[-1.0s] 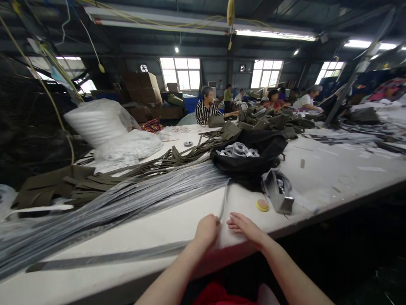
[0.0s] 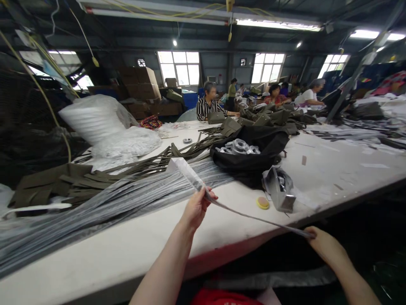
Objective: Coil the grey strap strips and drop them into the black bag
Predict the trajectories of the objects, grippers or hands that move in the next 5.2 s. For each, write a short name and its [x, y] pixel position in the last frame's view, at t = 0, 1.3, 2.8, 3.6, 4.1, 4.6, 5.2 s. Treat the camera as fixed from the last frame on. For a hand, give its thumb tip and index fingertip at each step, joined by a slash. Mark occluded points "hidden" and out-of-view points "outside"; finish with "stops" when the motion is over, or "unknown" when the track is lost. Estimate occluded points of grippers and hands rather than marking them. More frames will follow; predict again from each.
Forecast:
grey strap in clear sleeve: [279, 225] [232, 224] [231, 218] [236, 218] [238, 233] [223, 221] [245, 212]
left hand: [203, 187]/[209, 189] [226, 199]/[233, 211] [217, 194]/[227, 206] [246, 222]/[255, 217] [232, 230]/[230, 242] [204, 173]/[208, 168] [238, 200]/[248, 212]
right hand: [306, 237]/[302, 235] [234, 227]/[225, 229] [237, 221]/[235, 226] [243, 215]/[236, 212] [247, 231]/[252, 234] [231, 253]/[224, 257] [237, 239]/[232, 229]

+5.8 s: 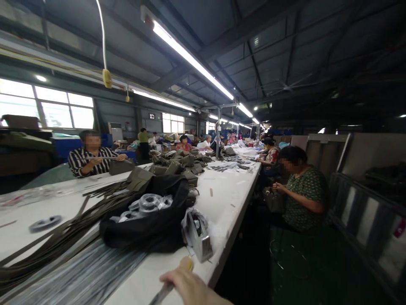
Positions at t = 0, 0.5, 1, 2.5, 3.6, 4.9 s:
grey strap in clear sleeve: [162, 293] outside outside [117, 285] outside outside
right hand: outside/[159, 293] outside outside outside outside unknown

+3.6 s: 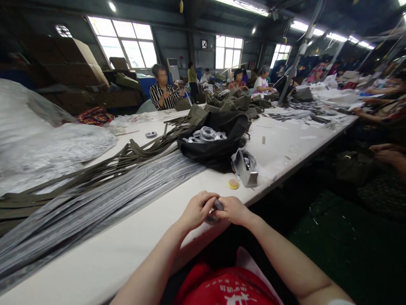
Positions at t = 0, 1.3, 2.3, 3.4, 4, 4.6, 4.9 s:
grey strap in clear sleeve: [214, 212] [195, 207] [195, 208] [195, 207] [188, 205] [197, 208] [206, 210]
white paper strip: hidden hidden hidden [212, 181] [201, 204] [209, 210] [209, 208]
left hand: [211, 197]/[216, 196] [193, 205]/[196, 202] [192, 205]/[195, 201] [193, 205]/[196, 202] [180, 192]/[186, 193] [196, 198]/[199, 198] [204, 201]/[208, 200]

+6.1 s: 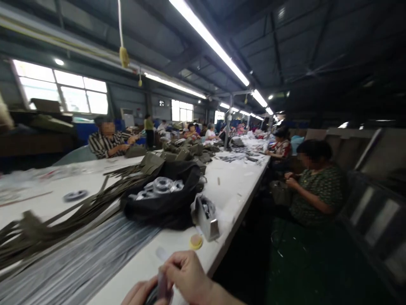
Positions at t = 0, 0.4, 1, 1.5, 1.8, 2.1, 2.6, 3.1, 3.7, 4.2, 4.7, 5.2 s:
grey strap in clear sleeve: [159, 293] [145, 290] [126, 285] outside [169, 302] outside outside outside outside [167, 295] [179, 281] [174, 285]
white paper strip: [163, 284] [145, 283] [121, 283] [151, 291] [168, 296] [165, 295] [165, 298] outside [160, 301] outside [179, 288] [172, 286]
piece of clear tape: hidden hidden hidden hidden hidden hidden hidden hidden hidden [213, 217] [196, 259] [177, 291]

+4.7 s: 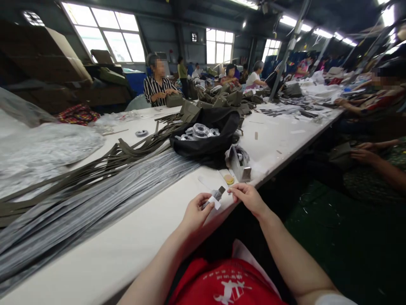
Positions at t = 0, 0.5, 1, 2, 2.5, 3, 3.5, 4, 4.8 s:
grey strap in clear sleeve: [213, 199] [209, 200] [205, 197] [200, 142] [212, 130] stops
grey strap in clear sleeve: hidden hidden hidden hidden hidden [142, 202] [207, 220] [198, 234] [201, 215]
white paper strip: [214, 202] [209, 199] [205, 197] hidden hidden hidden hidden hidden hidden
piece of clear tape: [228, 189] [212, 203] hidden hidden hidden hidden hidden hidden hidden
left hand: [215, 204]/[214, 199] [211, 203]/[211, 198] [205, 196]/[206, 196] [207, 135]/[208, 128] [155, 188]/[150, 182] [153, 199]/[149, 195] [211, 222]/[209, 230] [176, 184]/[181, 188] [199, 193]/[207, 200]
right hand: [231, 189]/[228, 193] [212, 203]/[214, 210] [207, 202]/[206, 210] unknown

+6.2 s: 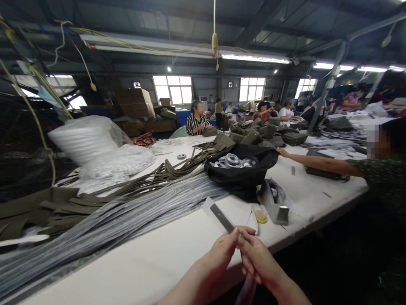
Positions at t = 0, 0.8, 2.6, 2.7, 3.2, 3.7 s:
grey strap in clear sleeve: [236, 235] [234, 251] [222, 225] [228, 234] [216, 209] [231, 237]
left hand: [238, 231]/[253, 234] [231, 256]/[221, 274] [235, 238]/[229, 238] [232, 232]/[228, 251] [215, 200]/[219, 202] [226, 213]/[236, 242]
right hand: [237, 235]/[230, 240] [251, 251]/[245, 245] [256, 260]/[259, 278] [256, 243]/[255, 240] [231, 281]/[228, 293] [256, 230]/[253, 237]

